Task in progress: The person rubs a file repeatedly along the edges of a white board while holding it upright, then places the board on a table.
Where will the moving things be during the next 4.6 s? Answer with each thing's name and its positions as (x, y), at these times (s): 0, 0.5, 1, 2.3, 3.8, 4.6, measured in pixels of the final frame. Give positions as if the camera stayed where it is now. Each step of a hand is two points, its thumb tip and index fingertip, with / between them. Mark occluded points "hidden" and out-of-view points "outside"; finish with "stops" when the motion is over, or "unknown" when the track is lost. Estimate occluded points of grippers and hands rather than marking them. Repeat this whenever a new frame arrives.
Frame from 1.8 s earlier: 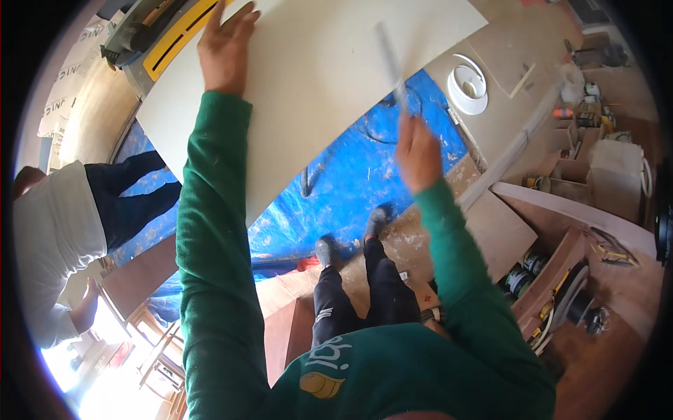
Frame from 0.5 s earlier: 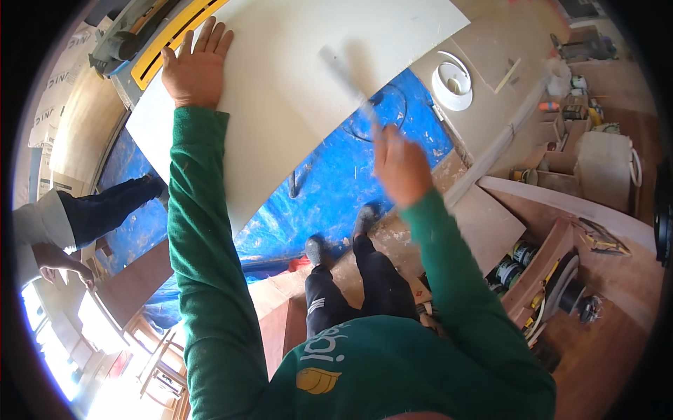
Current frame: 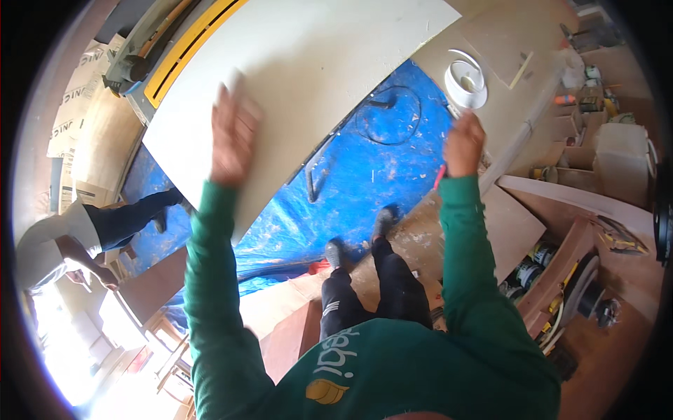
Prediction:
metal file with red handle: (454, 118) (400, 177) (363, 58) (331, 131) (375, 135) (376, 106)
left hand: (264, 115)/(240, 80) (434, 102)/(442, 56) (289, 22)/(306, 7) (310, 27)/outside (324, 28)/(307, 4) (323, 26)/outside
right hand: (457, 114)/(448, 124) (400, 200)/(391, 209) (348, 92)/(348, 85) (347, 149)/(348, 149) (391, 166)/(396, 172) (397, 129)/(406, 142)

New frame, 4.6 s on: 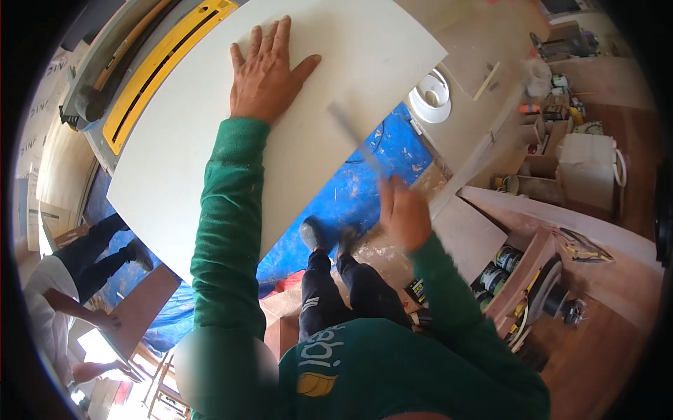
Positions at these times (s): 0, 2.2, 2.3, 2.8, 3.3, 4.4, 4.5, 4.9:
metal file with red handle: (362, 148) (468, 215) (466, 208) (356, 135) (367, 71) (392, 71) (335, 130) (334, 132)
left hand: (315, 57)/(285, 18) (438, 15)/(429, 27) (414, 2)/(405, 8) (287, 25)/outside (292, 30)/(284, 2) (299, 28)/(305, 10) (300, 24)/(301, 6) (297, 29)/(304, 10)
right hand: (382, 175)/(389, 186) (469, 255)/(458, 266) (463, 245)/(454, 250) (365, 170)/(362, 171) (362, 120)/(356, 124) (375, 110)/(373, 114) (358, 147)/(358, 150) (361, 139)/(358, 141)

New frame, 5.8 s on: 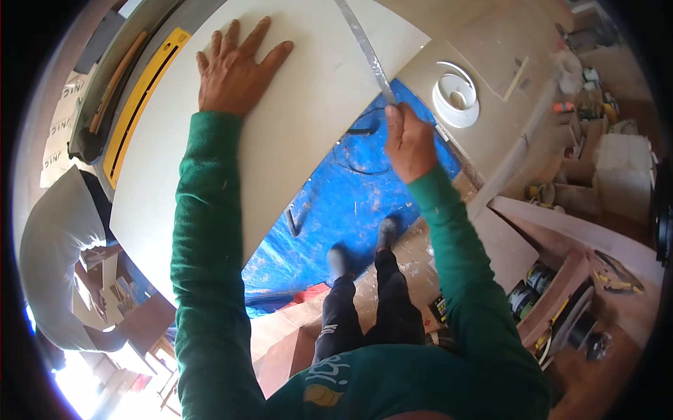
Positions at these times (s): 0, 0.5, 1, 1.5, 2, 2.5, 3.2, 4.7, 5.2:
metal file with red handle: (372, 61) (354, 171) (362, 120) (374, 97) (493, 142) (430, 167) (355, 69) (397, 39) (371, 103)
left hand: (285, 54)/(261, 22) (284, 56)/(261, 24) (287, 52)/(264, 22) (282, 49)/(252, 19) (313, 193)/(283, 132) (451, 73)/(448, 36) (360, 6)/(344, 0) (355, 14)/(349, 9) (346, 15)/(339, 10)
right hand: (380, 128)/(387, 137) (378, 199)/(386, 206) (395, 164)/(400, 170) (393, 170)/(401, 176) (485, 168)/(472, 183) (423, 198)/(410, 209) (363, 97)/(362, 102) (397, 85)/(395, 96) (387, 123)/(391, 133)

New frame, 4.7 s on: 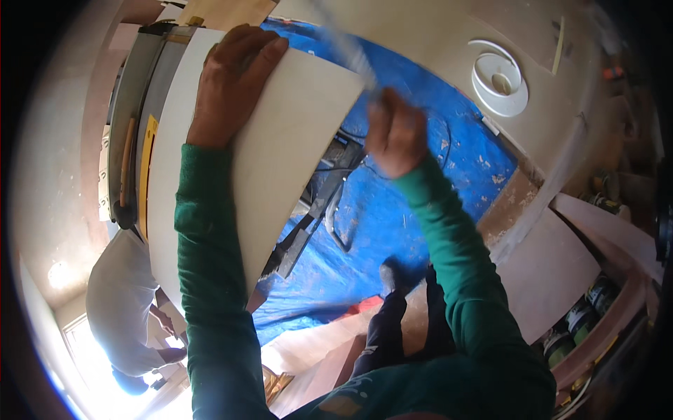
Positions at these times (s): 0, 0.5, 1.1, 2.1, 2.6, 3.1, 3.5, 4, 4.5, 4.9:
metal file with red handle: (352, 52) (346, 146) (366, 52) (359, 134) (395, 85) (370, 177) (369, 162) (373, 69) (379, 110) (294, 375)
left hand: (274, 54)/(273, 46) (266, 60)/(263, 53) (273, 55)/(269, 48) (287, 54)/(280, 47) (256, 48)/(241, 29) (220, 222)/(190, 210) (224, 219)/(190, 206) (230, 210)/(196, 197) (251, 232)/(234, 211) (181, 275)/(203, 270)
right hand: (369, 115)/(375, 128) (367, 168)/(379, 175) (374, 118)/(380, 132) (385, 168)/(400, 177) (419, 151)/(427, 164) (403, 210)/(417, 215) (402, 191)/(420, 200) (403, 135)/(423, 152) (409, 170)/(410, 214) (315, 412)/(326, 418)

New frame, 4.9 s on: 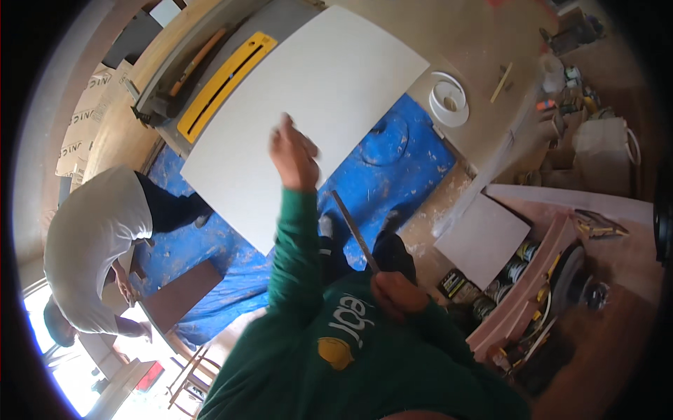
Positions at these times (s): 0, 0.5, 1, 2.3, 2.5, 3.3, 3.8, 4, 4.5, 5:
metal file with red handle: (357, 237) (368, 268) (364, 253) (277, 226) (300, 212) (270, 224) (291, 179) (276, 232) (289, 181) (296, 207)
left hand: (296, 124)/(312, 128) (349, 171)/(356, 186) (214, 191)/(190, 188) (217, 183)/(217, 170) (213, 180)/(215, 169) (215, 181)/(216, 169) (216, 180)/(216, 167) (218, 181)/(218, 168) (222, 181)/(217, 165) (226, 184)/(215, 168)
right hand: (382, 269)/(382, 290) (372, 300)/(369, 291) (365, 289)/(350, 291) (287, 244)/(291, 243) (290, 238)/(293, 238) (288, 235)/(291, 234) (294, 214)/(299, 217) (299, 243)/(302, 243) (302, 216)/(311, 220) (313, 238)/(321, 244)

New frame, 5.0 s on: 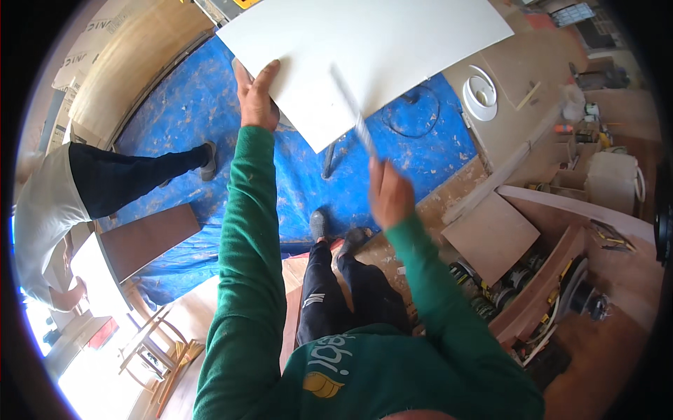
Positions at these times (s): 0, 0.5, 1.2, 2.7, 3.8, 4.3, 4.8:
metal file with red handle: (359, 123) (343, 152) hidden (335, 120) (473, 123) (453, 170) (444, 229)
left hand: (279, 62)/(263, 48) (279, 65)/(264, 50) (286, 64)/(271, 50) (283, 64)/(270, 54) (321, 102)/(300, 60) (427, 192)/(416, 174) (373, 77)/(358, 70)

